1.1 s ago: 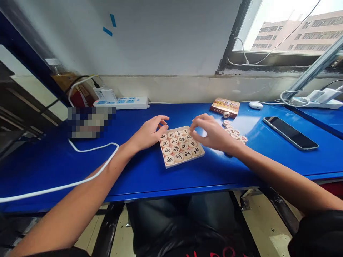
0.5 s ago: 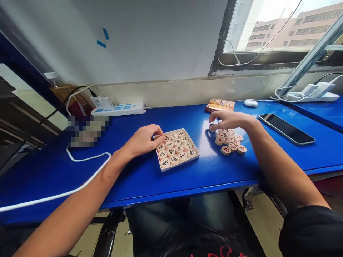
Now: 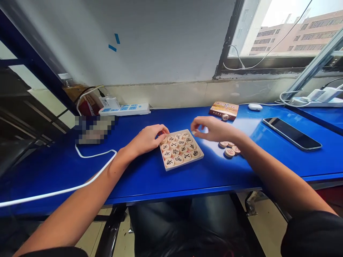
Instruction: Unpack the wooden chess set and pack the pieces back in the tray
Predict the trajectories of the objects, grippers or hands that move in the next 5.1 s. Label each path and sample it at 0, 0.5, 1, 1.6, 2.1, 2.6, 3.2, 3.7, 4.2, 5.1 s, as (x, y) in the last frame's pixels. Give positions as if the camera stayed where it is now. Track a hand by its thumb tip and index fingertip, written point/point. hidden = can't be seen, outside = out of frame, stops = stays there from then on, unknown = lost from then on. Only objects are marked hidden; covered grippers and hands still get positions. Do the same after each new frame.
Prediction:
round wooden chess piece: (196, 131) (174, 136) hidden hidden hidden hidden hidden (170, 136) stops
round wooden chess piece: (225, 125) (225, 125) (224, 122) (170, 136) stops
round wooden chess piece: hidden (228, 129) (228, 129) (228, 129) (226, 129) (184, 131) stops
left hand: (166, 135)/(168, 135) (169, 133)/(170, 131) (170, 135)/(173, 129) (169, 135)/(174, 130) (177, 140)/(181, 137) (175, 140)/(180, 136) (170, 138)/(179, 135) (170, 135)/(176, 127) (164, 133)/(170, 127) (161, 134)/(169, 126)
right hand: (197, 132)/(194, 131) (179, 142)/(176, 139) (217, 119)/(217, 119) (186, 134)/(182, 128) (224, 129)/(225, 129) (187, 133)/(186, 132) (187, 134)/(185, 130) (219, 136)/(215, 129) (217, 134)/(210, 129) (178, 145)/(179, 147)

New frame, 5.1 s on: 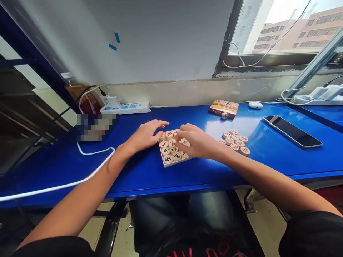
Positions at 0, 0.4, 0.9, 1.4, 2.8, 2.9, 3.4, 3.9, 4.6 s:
round wooden chess piece: (222, 143) (222, 143) (221, 142) (164, 141) hidden hidden hidden hidden hidden
round wooden chess piece: (227, 150) (227, 150) (227, 150) (227, 150) (237, 148) (233, 149) (186, 135) stops
round wooden chess piece: (245, 151) (245, 151) (245, 151) (245, 151) (245, 151) (244, 151) (239, 152) (234, 153) (197, 154)
left hand: (160, 132)/(169, 124) (166, 132)/(170, 125) (169, 137)/(171, 126) (166, 134)/(170, 125) (180, 142)/(184, 140) (180, 142)/(183, 142) (179, 141)/(181, 141) (176, 136)/(179, 130) (173, 130)/(176, 129)
right hand: (176, 143)/(178, 144) (171, 149)/(168, 148) (220, 141)/(215, 136) (182, 135)/(178, 126) (235, 151)/(231, 149) (236, 155)/(231, 153) (191, 137)/(190, 135) (232, 157)/(228, 156) (201, 157)/(197, 155)

